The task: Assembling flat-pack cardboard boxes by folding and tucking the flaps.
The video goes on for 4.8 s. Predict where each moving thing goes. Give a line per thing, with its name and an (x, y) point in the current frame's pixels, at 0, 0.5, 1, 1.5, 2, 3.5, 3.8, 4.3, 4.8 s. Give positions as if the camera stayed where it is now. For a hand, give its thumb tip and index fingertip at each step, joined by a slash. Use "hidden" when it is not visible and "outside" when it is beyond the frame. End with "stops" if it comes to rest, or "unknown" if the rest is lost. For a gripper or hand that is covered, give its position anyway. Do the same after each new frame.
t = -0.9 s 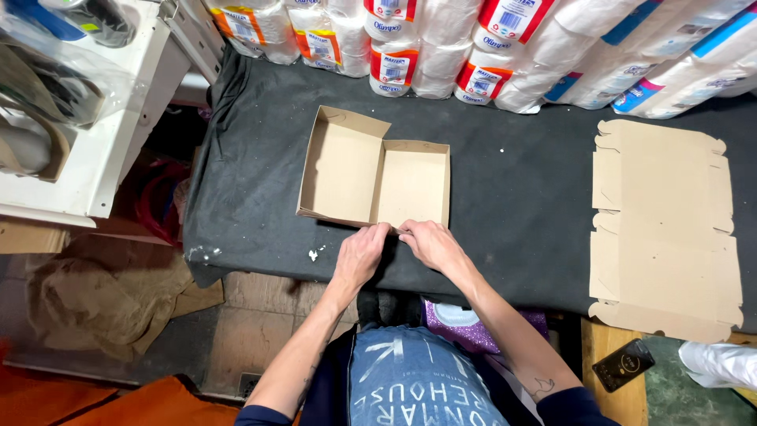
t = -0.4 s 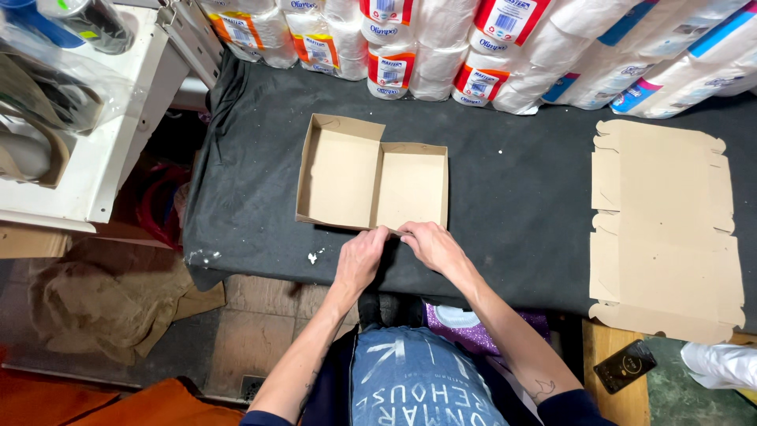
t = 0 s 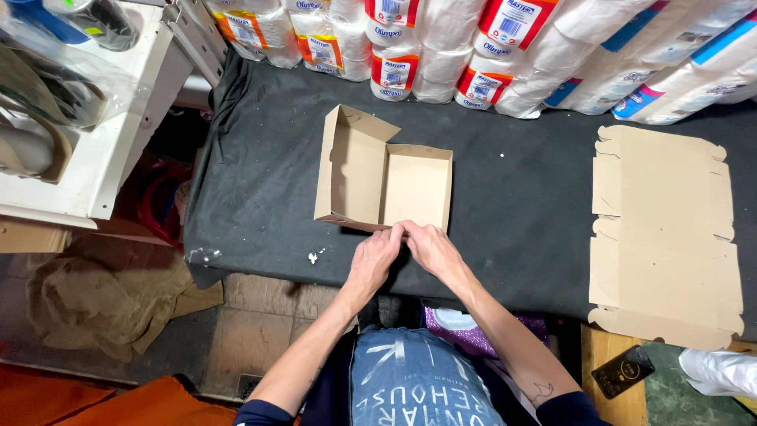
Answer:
brown cardboard box with hinged lid: (386, 178) (384, 180) (386, 178) (385, 177) (390, 178) (392, 179) (413, 188) (416, 198) (413, 223)
left hand: (381, 248)/(395, 240) (371, 247)/(382, 243) (379, 238)/(374, 233) (379, 230)/(373, 233) (386, 230)/(377, 231) (384, 242)/(354, 204) (388, 237)/(364, 200) (363, 238)/(390, 215) (382, 251)/(365, 211)
right hand: (410, 239)/(398, 233) (400, 238)/(394, 230) (401, 239)/(394, 229) (400, 241)/(391, 230) (400, 241)/(392, 224) (412, 243)/(415, 227) (449, 221)/(457, 201) (476, 177)/(473, 172) (462, 203)/(465, 209)

